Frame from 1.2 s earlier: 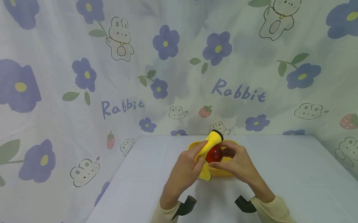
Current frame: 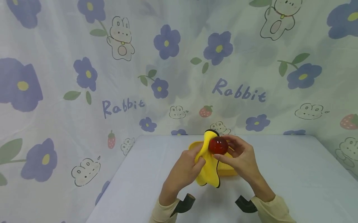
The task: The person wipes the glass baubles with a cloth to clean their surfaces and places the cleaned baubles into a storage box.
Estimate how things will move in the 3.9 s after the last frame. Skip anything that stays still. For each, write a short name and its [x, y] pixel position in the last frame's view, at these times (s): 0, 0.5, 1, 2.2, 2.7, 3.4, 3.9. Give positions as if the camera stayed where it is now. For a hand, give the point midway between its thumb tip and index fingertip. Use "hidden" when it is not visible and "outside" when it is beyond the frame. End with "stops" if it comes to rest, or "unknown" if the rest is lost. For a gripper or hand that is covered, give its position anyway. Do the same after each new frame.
red glass ball: [218, 147] [221, 145] [219, 149] [214, 153] [217, 149] [220, 146] [217, 150]
right hand: [213, 147] [215, 145] [212, 149] [209, 154] [212, 149] [214, 147] [211, 151]

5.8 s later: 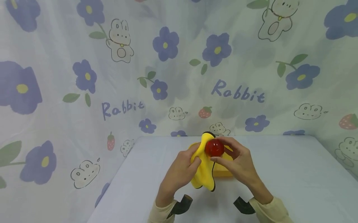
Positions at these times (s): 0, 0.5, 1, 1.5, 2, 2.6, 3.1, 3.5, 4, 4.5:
yellow cloth with dark trim: [204, 163] [202, 157] [205, 154] [201, 161] [209, 174] [205, 185] [184, 197] [179, 202] stops
red glass ball: [215, 148] [216, 146] [213, 154] [210, 159] [216, 157] [224, 152] [223, 150] [218, 153] [214, 156] [213, 162]
left hand: [198, 152] [196, 151] [200, 152] [198, 151] [201, 158] [188, 168] [169, 184] [161, 192] stops
right hand: [209, 149] [211, 147] [205, 156] [202, 161] [210, 158] [218, 153] [217, 151] [210, 154] [207, 157] [205, 162]

